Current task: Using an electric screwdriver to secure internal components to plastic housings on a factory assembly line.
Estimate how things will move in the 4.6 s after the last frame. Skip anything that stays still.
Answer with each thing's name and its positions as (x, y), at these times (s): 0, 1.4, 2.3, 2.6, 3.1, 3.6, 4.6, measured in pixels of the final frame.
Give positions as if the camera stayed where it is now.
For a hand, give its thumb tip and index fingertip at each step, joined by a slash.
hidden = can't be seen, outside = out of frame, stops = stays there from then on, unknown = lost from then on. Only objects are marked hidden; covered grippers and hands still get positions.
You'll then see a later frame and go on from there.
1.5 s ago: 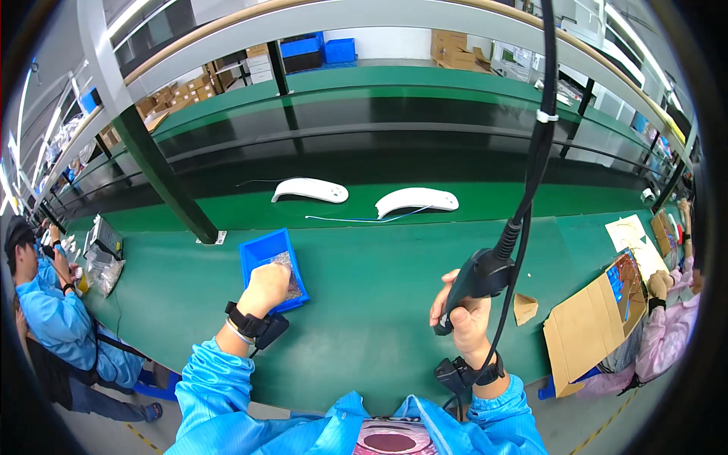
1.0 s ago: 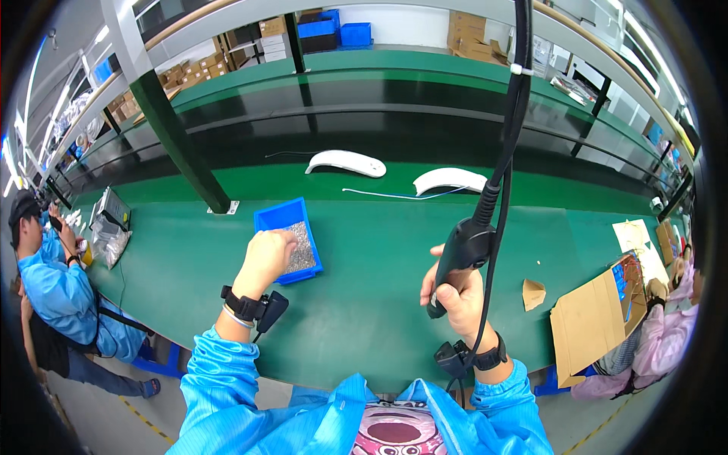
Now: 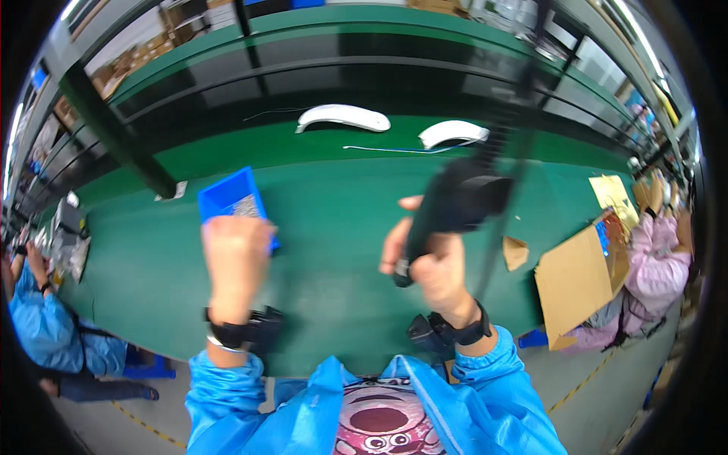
black electric screwdriver: (446, 210) (212, 235) (156, 251) (149, 252) (121, 240) (120, 231) (104, 219)
brown cardboard scrap: (514, 253) (376, 349) (332, 332) (293, 326) (257, 310) (229, 308) (186, 273)
left hand: (266, 233)/(264, 233) (196, 234)/(261, 236) (144, 244)/(189, 246) (144, 249)/(179, 249) (109, 227)/(136, 225) (116, 223)/(134, 228) (107, 231)/(126, 217)
right hand: (413, 267)/(403, 200) (386, 352)/(381, 325) (335, 334)/(344, 319) (302, 340)/(289, 335) (270, 328)/(261, 320) (243, 337)/(230, 328) (190, 289)/(178, 282)

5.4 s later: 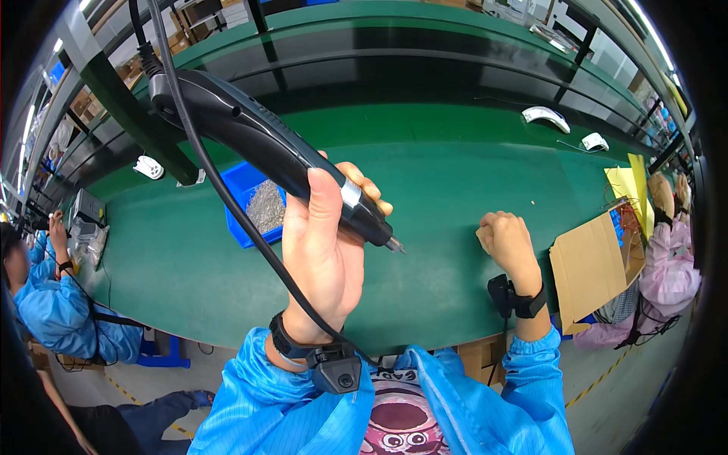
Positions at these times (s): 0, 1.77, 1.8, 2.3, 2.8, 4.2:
black electric screwdriver: (276, 154) (310, 167) (328, 169) (381, 216) (409, 207) (380, 182)
white plastic housing with wire: (149, 167) (149, 167) (149, 167) (149, 167) (203, 142) (276, 290)
left hand: (303, 179)/(333, 154) (323, 234)/(320, 207) (337, 238)/(331, 212) (210, 145)/(213, 134) (192, 151)/(197, 133) (226, 220)/(223, 219)
right hand: (489, 232)/(488, 220) (431, 250)/(439, 211) (441, 246)/(452, 206) (337, 259)/(357, 198) (358, 230)/(390, 179) (341, 218)/(369, 165)

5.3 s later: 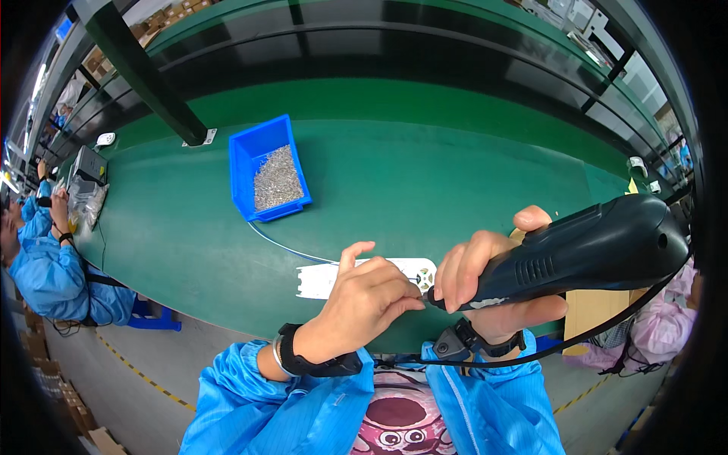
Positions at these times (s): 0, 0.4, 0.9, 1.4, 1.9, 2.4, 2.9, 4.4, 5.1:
black electric screwdriver: (557, 255) (554, 264) (532, 223) (516, 210) (509, 206) (499, 206) (535, 250) (495, 248) (491, 262)
left hand: (415, 303)/(411, 297) (413, 305)/(412, 284) (273, 194)/(269, 192) (278, 186)/(277, 186) (363, 304)/(360, 296) (363, 304)/(359, 298) (401, 298)/(393, 291) (275, 189)/(265, 189) (367, 286)/(363, 280)
right hand: (573, 316)/(518, 197) (553, 330)/(506, 206) (526, 265)/(487, 181) (502, 251)/(469, 181) (492, 245)/(459, 179) (479, 246)/(449, 189) (553, 305)/(495, 192) (482, 298)/(444, 207) unknown

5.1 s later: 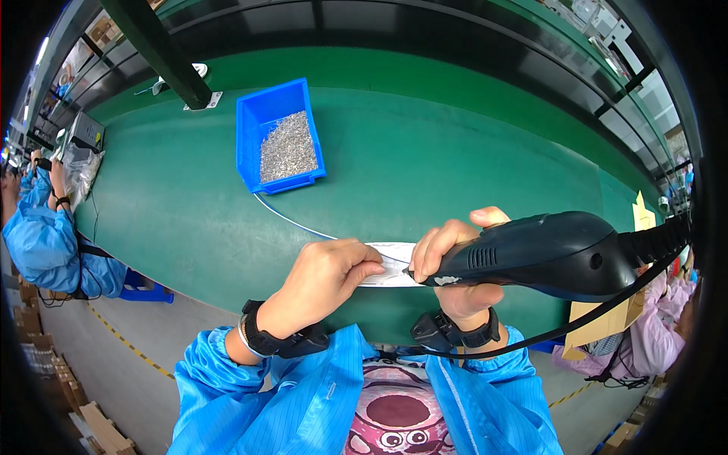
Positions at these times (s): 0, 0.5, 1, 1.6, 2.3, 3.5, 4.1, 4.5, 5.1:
black electric screwdriver: (525, 260) (522, 271) (562, 260) (577, 300) (554, 271) (609, 270) (606, 258) (565, 242) (520, 219)
white plastic housing with wire: (381, 263) (384, 263) (384, 256) (384, 256) (401, 263) (479, 72) (630, 128) stops
left hand: (377, 271)/(374, 264) (374, 254)/(371, 251) (398, 286)/(395, 279) (412, 289)/(408, 284) (383, 245)/(374, 237) (476, 60)/(467, 56) (494, 220)/(494, 212) (437, 277)/(435, 263) (435, 269)/(432, 256)

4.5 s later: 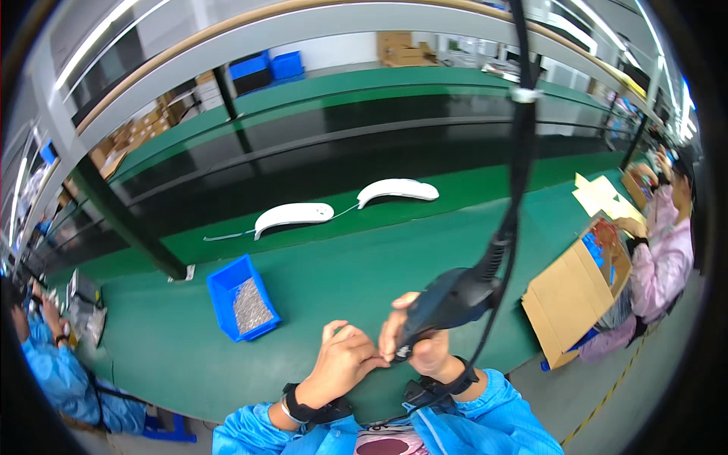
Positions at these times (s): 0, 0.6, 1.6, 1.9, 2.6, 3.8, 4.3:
black electric screwdriver: (441, 307) (403, 307) (352, 262) (260, 265) (249, 258) (277, 244) (372, 271)
brown cardboard scrap: (474, 292) (474, 292) (474, 292) (474, 292) (430, 309) (424, 273) (486, 308)
left hand: (384, 365)/(378, 356) (383, 359)/(375, 351) (361, 289)/(383, 278) (224, 257)/(276, 236) (230, 254)/(270, 242) (270, 243)/(302, 233) (392, 308)/(390, 269)
right hand: (428, 350)/(393, 300) (386, 346)/(372, 307) (418, 333)/(429, 265) (483, 298)/(498, 270) (437, 329)/(443, 325) (430, 281)/(443, 280) (501, 272)/(510, 243)

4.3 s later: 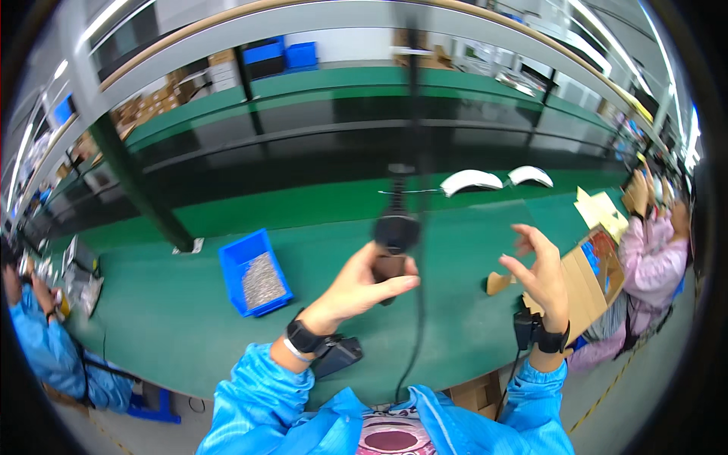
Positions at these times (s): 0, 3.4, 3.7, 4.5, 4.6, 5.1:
black electric screwdriver: (394, 248) (361, 252) stops

